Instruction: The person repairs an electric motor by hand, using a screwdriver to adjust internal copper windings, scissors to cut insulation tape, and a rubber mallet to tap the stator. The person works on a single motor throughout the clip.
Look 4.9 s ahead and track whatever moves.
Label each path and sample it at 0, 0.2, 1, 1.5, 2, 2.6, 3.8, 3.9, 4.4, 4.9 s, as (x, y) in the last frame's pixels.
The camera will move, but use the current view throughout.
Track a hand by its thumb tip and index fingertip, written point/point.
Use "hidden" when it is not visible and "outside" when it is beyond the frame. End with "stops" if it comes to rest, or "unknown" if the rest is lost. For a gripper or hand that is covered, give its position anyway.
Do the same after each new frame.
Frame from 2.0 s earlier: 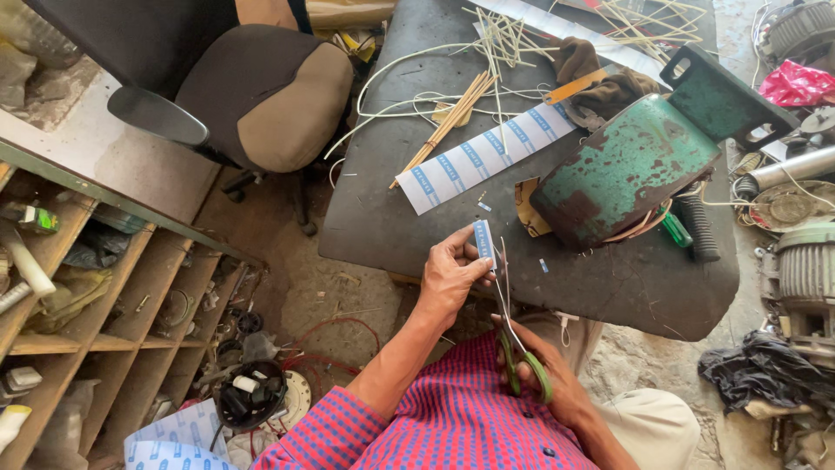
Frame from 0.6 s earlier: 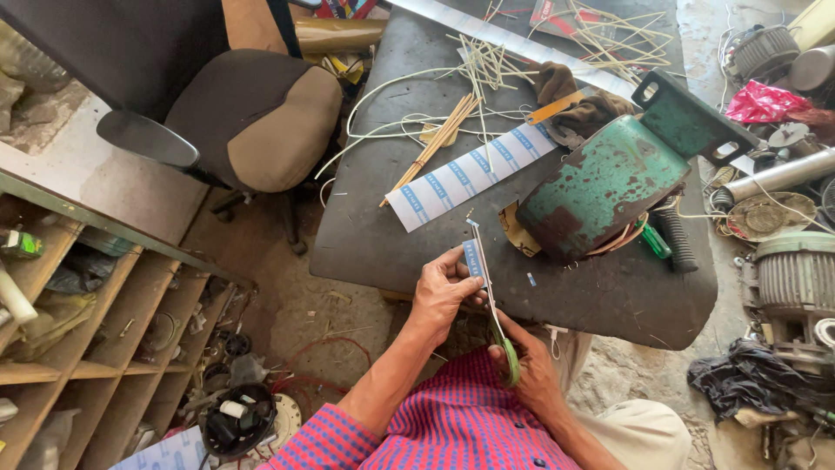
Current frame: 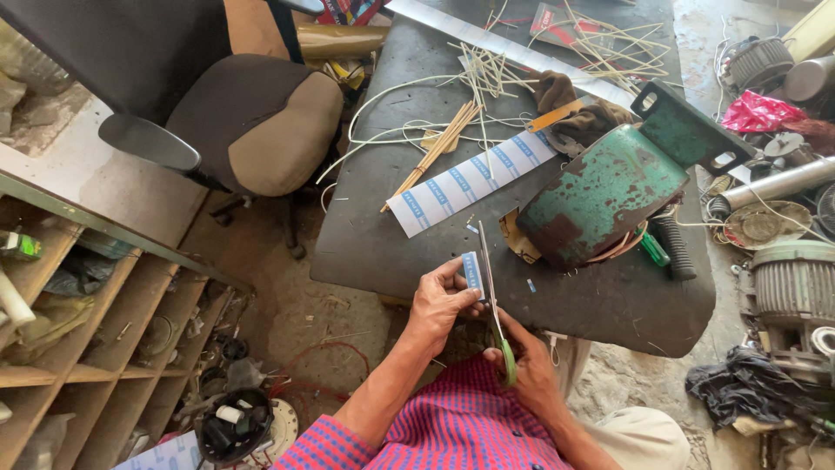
green-handled scissors: (496, 313) (495, 304) (501, 245) (504, 185) stops
small blue and white insulation paper piece: (472, 274) (465, 271) (501, 323) (527, 362) (579, 360) (599, 337) (688, 317) (674, 303) (630, 265) (590, 251)
right hand: (483, 349)/(492, 306) (486, 335)/(491, 299) (491, 289)/(483, 266) (532, 380)/(534, 365) (580, 374)/(589, 358) (599, 345)/(606, 323) (683, 319)/(692, 306) (671, 303)/(680, 291) (629, 265)/(634, 257) (591, 254)/(597, 245)

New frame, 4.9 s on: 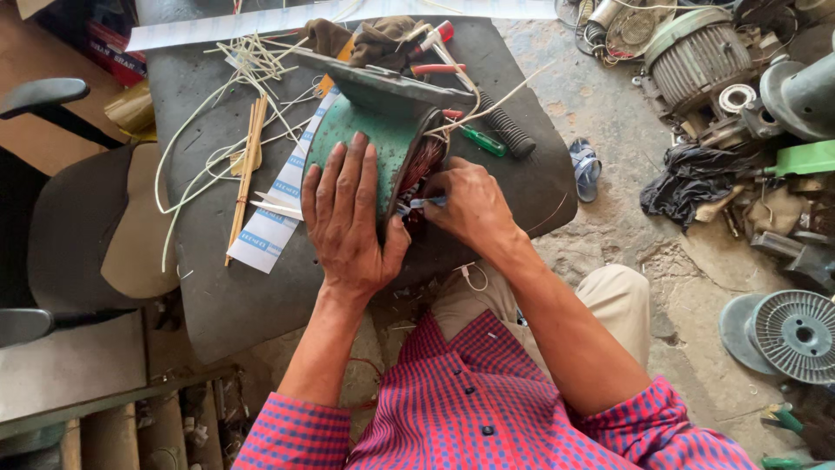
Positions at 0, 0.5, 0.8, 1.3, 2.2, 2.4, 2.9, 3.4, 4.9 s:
small blue and white insulation paper piece: (425, 202) (416, 207) (406, 206) (406, 205) (411, 207) hidden hidden hidden hidden
green motor stator with copper windings: (376, 144) (374, 143) (369, 140) (368, 141) (365, 138) (364, 138) (361, 134) (353, 130) (381, 137)
right hand: (427, 204)/(428, 191) (421, 206)/(423, 192) (413, 201)/(420, 185) (412, 205)/(418, 195) (419, 205)/(427, 196) (414, 203)/(431, 194) (414, 203)/(422, 191) (405, 196)/(413, 179) (424, 219)/(421, 200)

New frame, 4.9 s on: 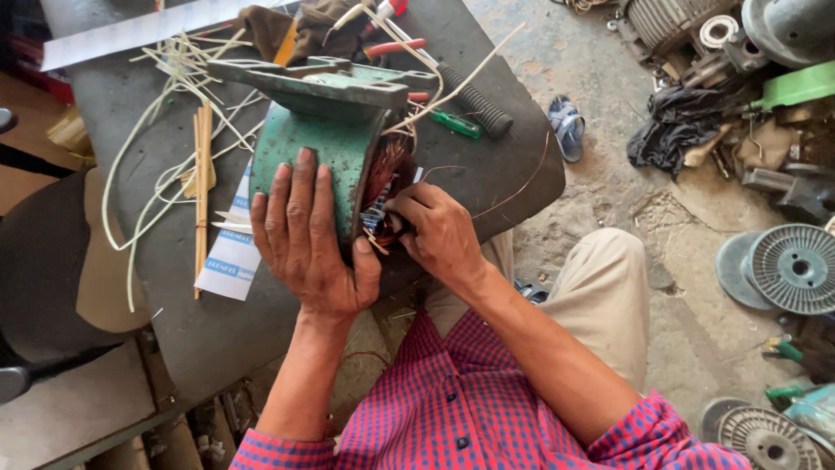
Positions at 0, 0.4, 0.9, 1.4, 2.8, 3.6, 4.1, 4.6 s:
green-handled scissors: (239, 223) (239, 223) (239, 223) (239, 223) (239, 223) (239, 223) (239, 223) (279, 263)
green motor stator with copper windings: (329, 154) (328, 157) (329, 154) (332, 147) (353, 133) (354, 122) (349, 122) (348, 142)
left hand: (356, 234)/(321, 167) (357, 236)/(322, 169) (360, 234)/(321, 171) (364, 225)/(322, 158) (376, 157)/(342, 78) (398, 191)/(311, 113) (386, 188)/(286, 120) (375, 260)/(309, 229)
right hand: (400, 225)/(392, 206) (401, 223)/(388, 203) (405, 227)/(388, 202) (445, 228)/(434, 204) (440, 156)/(440, 150) (495, 189)/(477, 172) (495, 195)/(489, 166) (502, 214)/(492, 189)

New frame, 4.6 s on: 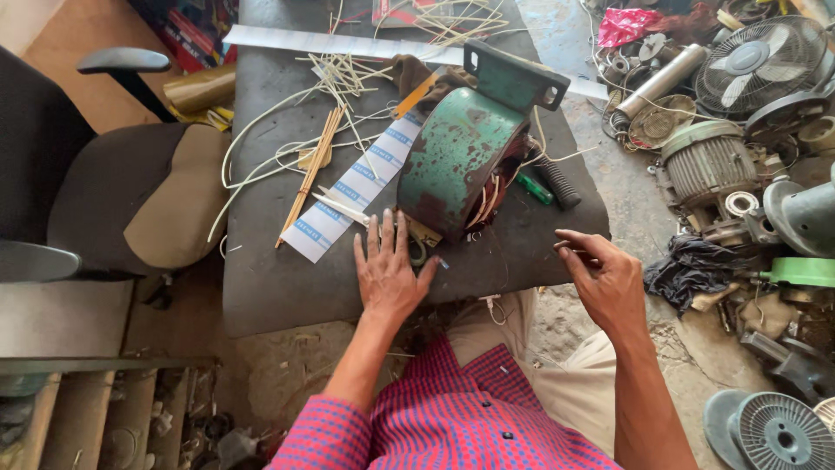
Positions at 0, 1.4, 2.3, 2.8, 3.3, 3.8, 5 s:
green-handled scissors: (372, 225) (324, 147) stops
green motor stator with copper windings: (467, 154) (467, 154) (453, 165) (455, 167) (465, 163) (471, 159) (471, 158)
red-tipped mallet with black grip: (545, 167) (545, 167) (541, 160) (552, 133) (641, 132) (584, 282) (560, 265)
left hand: (436, 259)/(397, 213) (497, 64)/(483, 5) (530, 138)/(530, 69) (533, 131)/(533, 75) (558, 129)/(559, 81) (581, 118)/(578, 80) (583, 115)/(581, 75)
right hand: (565, 250)/(563, 229) (601, 311)/(602, 294) (546, 182)/(551, 156) (571, 170)/(569, 137) (641, 185)/(660, 157) (590, 339)/(619, 307) (556, 318)/(577, 282)

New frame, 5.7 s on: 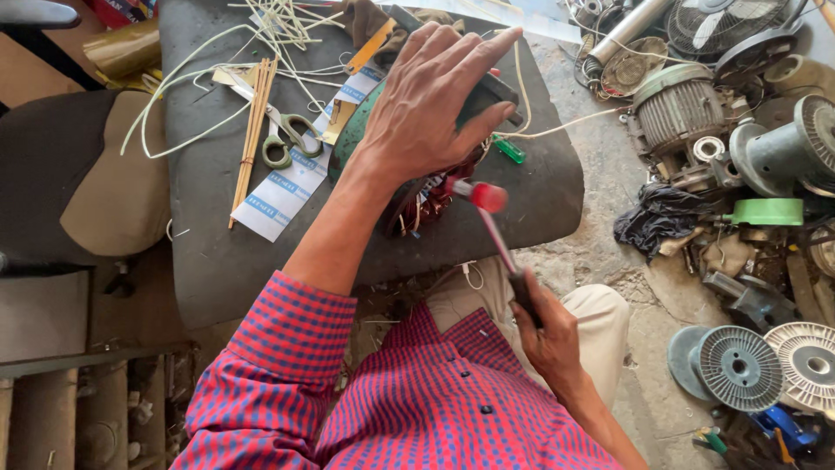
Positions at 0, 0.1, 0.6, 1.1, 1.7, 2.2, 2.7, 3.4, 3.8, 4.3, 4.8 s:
green motor stator with copper windings: (415, 137) (412, 139) (405, 142) (402, 141) (386, 147) (371, 155) (359, 155) (366, 157) (377, 157) stops
red-tipped mallet with black grip: (504, 255) (483, 253) (500, 247) (513, 245) (525, 150) (521, 158) stops
left hand: (508, 108)/(512, 23) (496, 112)/(498, 31) (482, 121)/(481, 36) (477, 131)/(466, 40) (435, 165)/(396, 85) (388, 225)/(332, 133) (392, 232)/(345, 143) (400, 229)/(351, 140) (404, 228)/(355, 133) stops
right hand: (514, 303)/(522, 264) (511, 306)/(517, 266) (517, 309)/(527, 266) (527, 306)/(542, 264) (557, 206)/(559, 169) (415, 261)/(405, 238) (414, 253)/(407, 241) (451, 267)/(437, 258) (403, 276)/(404, 261) (399, 275)/(396, 257) (396, 273)/(396, 258)

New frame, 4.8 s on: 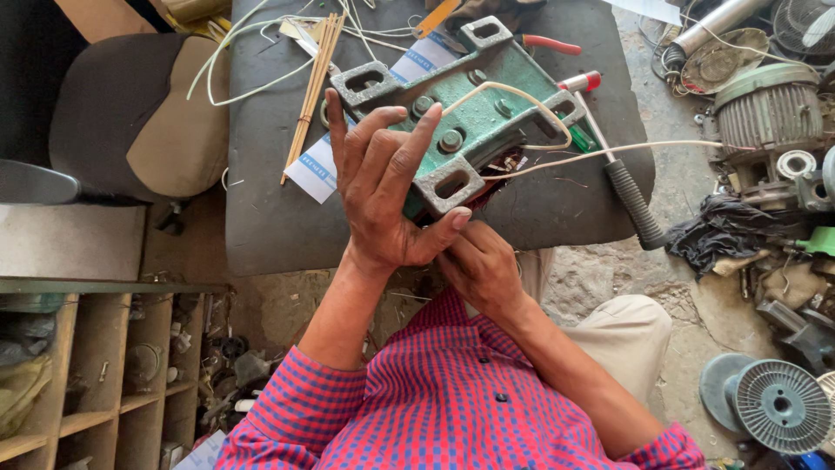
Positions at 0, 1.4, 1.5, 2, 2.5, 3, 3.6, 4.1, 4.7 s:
green motor stator with copper windings: (450, 128) (448, 128) (449, 130) (447, 131) (455, 123) (449, 126) (507, 49) (489, 83) (460, 89)
left hand: (468, 208)/(432, 105) (468, 207)/(432, 107) (467, 207)/(431, 106) (467, 215)/(424, 118) (478, 208)/(402, 109) (493, 187)/(343, 68) (517, 81)/outside (478, 153)/(386, 68) (437, 160)/(384, 126)
right hand: (439, 252)/(442, 237) (439, 254)/(438, 242) (448, 249)/(448, 237) (456, 235)/(459, 219) (577, 85)/(551, 78) (581, 58)/(507, 48) (636, 34)/(577, 12) (598, 43)/(568, 16) (617, 99)/(595, 84)

